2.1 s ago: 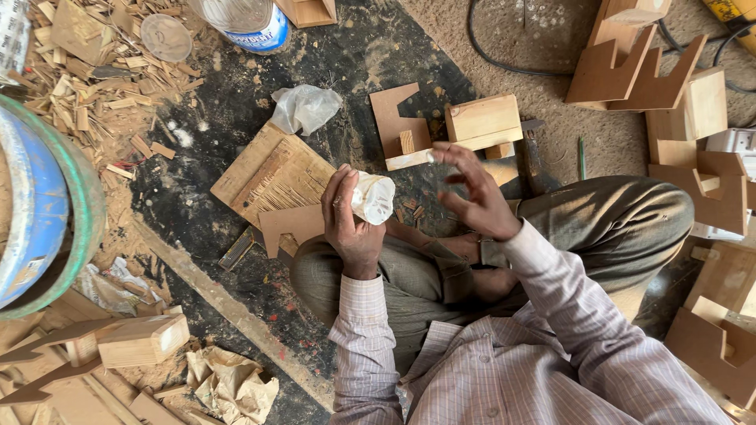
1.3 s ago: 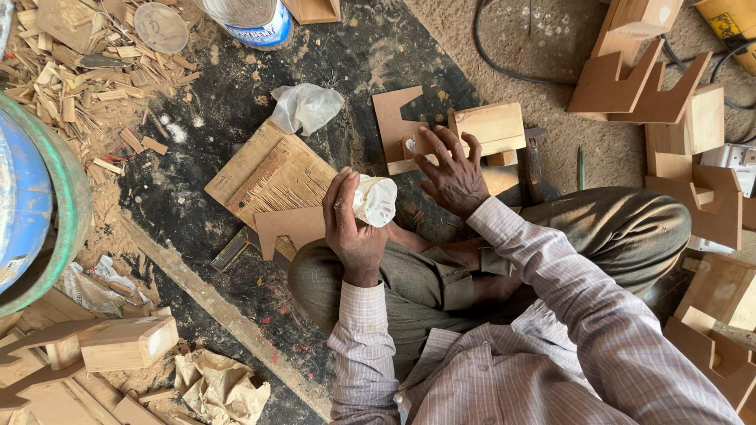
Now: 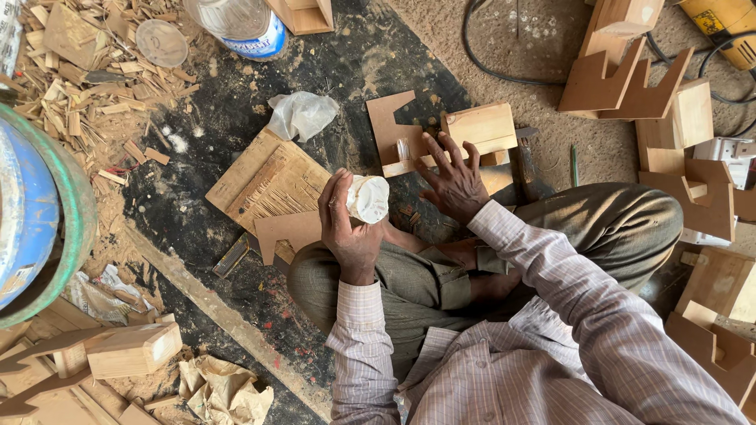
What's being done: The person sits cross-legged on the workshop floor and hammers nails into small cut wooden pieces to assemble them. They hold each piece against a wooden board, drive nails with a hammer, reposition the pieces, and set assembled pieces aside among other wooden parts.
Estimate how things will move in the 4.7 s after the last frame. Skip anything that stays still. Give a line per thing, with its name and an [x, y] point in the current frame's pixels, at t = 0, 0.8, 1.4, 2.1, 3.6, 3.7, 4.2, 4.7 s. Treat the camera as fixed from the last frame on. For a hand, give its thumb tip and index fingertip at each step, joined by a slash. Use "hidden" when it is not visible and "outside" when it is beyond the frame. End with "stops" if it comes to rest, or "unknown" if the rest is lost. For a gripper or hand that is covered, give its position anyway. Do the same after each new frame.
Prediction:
small white glue cup: [369, 198] [372, 198] [385, 203] [292, 188] [285, 189] stops
notched brown MDF panel: [289, 233] [289, 233] [289, 233] [289, 233] [406, 137] [402, 131] [399, 125] [396, 127]
left hand: [375, 195]/[347, 175] [379, 195]/[352, 172] [384, 196]/[367, 178] [311, 196]/[281, 170] [396, 162]/[381, 141] [394, 156]/[389, 142] [392, 142]/[383, 139] [399, 178]/[395, 138]
right hand: [422, 199]/[416, 160] [419, 210]/[418, 165] [439, 242]/[427, 214] [492, 218]/[504, 182] [437, 148]/[470, 101] [431, 139]/[457, 96] [417, 146]/[439, 83] [416, 151]/[433, 94]

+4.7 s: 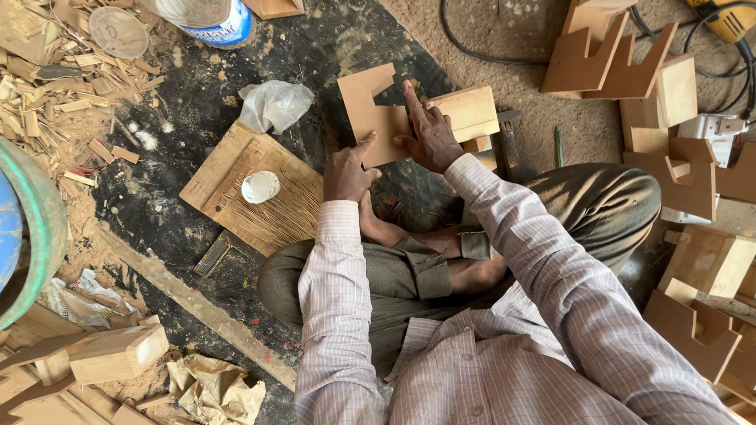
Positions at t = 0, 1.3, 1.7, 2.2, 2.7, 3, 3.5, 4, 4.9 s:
left hand: [378, 171]/[372, 129] [373, 167]/[372, 137] [372, 168]/[372, 135] [357, 162]/[350, 137] [366, 161]/[362, 164] [365, 161]/[362, 163] [358, 159]/[354, 164] [300, 74]/[291, 66] [332, 104]/[328, 91]
right hand: [395, 141]/[409, 82] [402, 151]/[414, 93] [400, 153]/[416, 90] [402, 154]/[415, 91] [400, 155]/[412, 93] [400, 156]/[411, 94] [401, 155]/[412, 95] [404, 152]/[414, 93] [406, 156]/[415, 100]

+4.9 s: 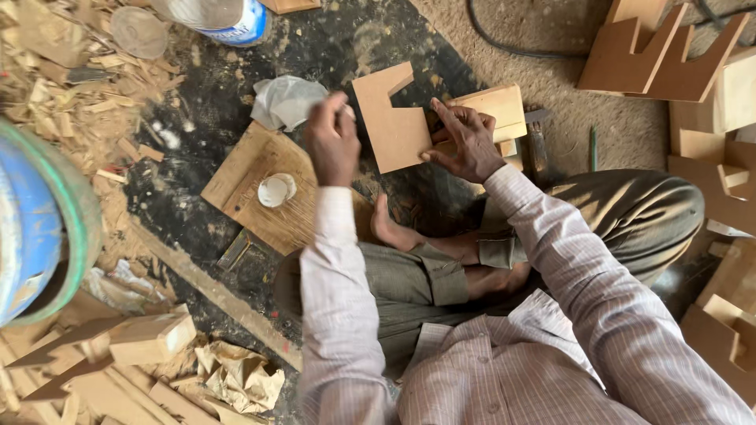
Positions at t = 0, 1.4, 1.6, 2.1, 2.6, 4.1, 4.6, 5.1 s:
wooden-handled hammer: [536, 142] [536, 142] [537, 138] [540, 130] [500, 142] [435, 177] [432, 168] [443, 115]
left hand: [347, 111]/[342, 99] [385, 165]/[388, 167] [387, 165]/[388, 171] [387, 164]/[387, 168] [389, 163]/[385, 155] [391, 159]/[376, 146] [390, 158]/[375, 145] [385, 162]/[371, 137]
right hand: [425, 162]/[436, 103] [417, 160]/[430, 97] [491, 128]/[537, 84] [532, 150]/[576, 95] [500, 150]/[549, 99] [452, 202]/[455, 166] [451, 201]/[454, 164] [433, 164]/[460, 116]

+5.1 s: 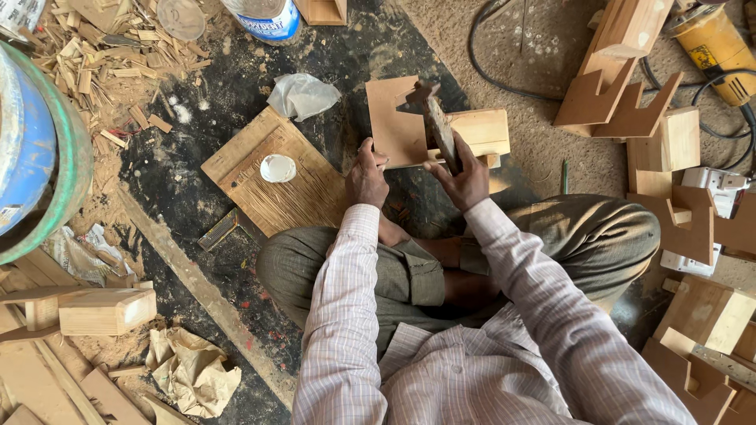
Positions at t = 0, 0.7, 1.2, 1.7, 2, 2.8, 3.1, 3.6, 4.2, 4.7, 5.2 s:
wooden-handled hammer: [439, 125] [436, 118] [438, 121] [438, 122] [437, 122] [442, 168] [436, 171] [436, 172] [428, 170] [437, 170] [451, 179]
left hand: [382, 165]/[372, 138] [377, 167]/[375, 164] [375, 169]/[375, 167] [386, 148]/[380, 144] stops
right hand: [426, 166]/[454, 128] [418, 159]/[451, 117] [420, 161]/[450, 120] [421, 164]/[451, 125] [421, 164]/[451, 126] [445, 195]/[460, 161] [441, 199]/[455, 164] [436, 198]/[446, 163] [439, 203]/[451, 166] [449, 203]/[461, 169] [441, 204]/[457, 167]

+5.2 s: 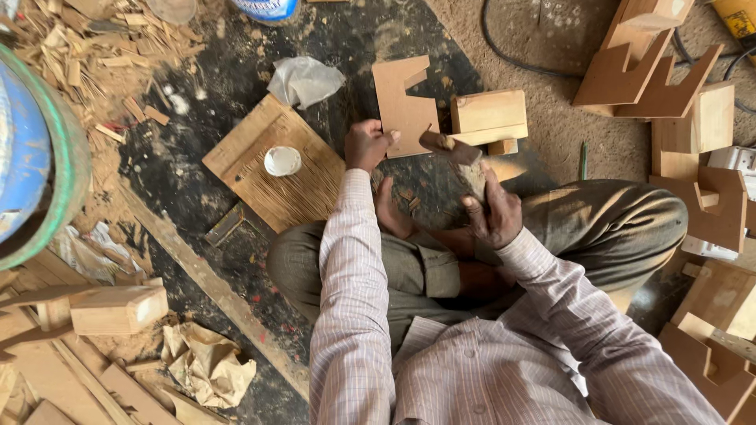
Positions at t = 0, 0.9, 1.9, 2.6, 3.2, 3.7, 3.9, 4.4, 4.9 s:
wooden-handled hammer: [469, 169] [434, 158] [493, 147] [501, 143] [502, 142] [502, 138] [496, 137] [497, 136] [508, 139]
left hand: [398, 133]/[391, 129] [397, 129]/[391, 127] [413, 143]/[397, 99] [422, 154]/[439, 127] [426, 144]/[429, 109] [335, 68]/[331, 41] [339, 60]/[338, 54] [359, 67]/[358, 59] [422, 143]/[425, 139]
right hand: [458, 196]/[476, 156] [451, 194]/[458, 157] [493, 185]/[512, 155] [501, 179]/[517, 152] [502, 176]/[517, 149] [502, 171]/[514, 151] [498, 170]/[510, 150] [501, 169]/[510, 151] [507, 178]/[519, 152]

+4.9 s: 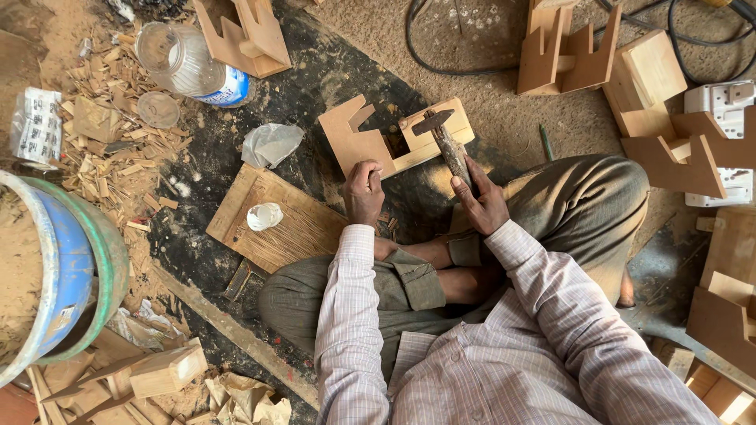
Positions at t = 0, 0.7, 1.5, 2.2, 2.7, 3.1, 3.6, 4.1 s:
wooden-handled hammer: [448, 145] [443, 150] [425, 170] [415, 176] [415, 173] [419, 170] [419, 169] [426, 158]
left hand: [375, 170]/[375, 166] [381, 170]/[375, 164] [384, 170]/[375, 164] [387, 171]/[375, 163] [388, 169]/[373, 161] [390, 170]/[375, 161] [379, 174]/[374, 155] [360, 160]/[326, 152]
right hand: [455, 181]/[465, 154] [452, 184]/[463, 155] [439, 198]/[447, 162] [438, 204]/[435, 168] [439, 200]/[436, 163] [441, 198]/[440, 160] [442, 196]/[436, 162] [433, 195]/[445, 149]

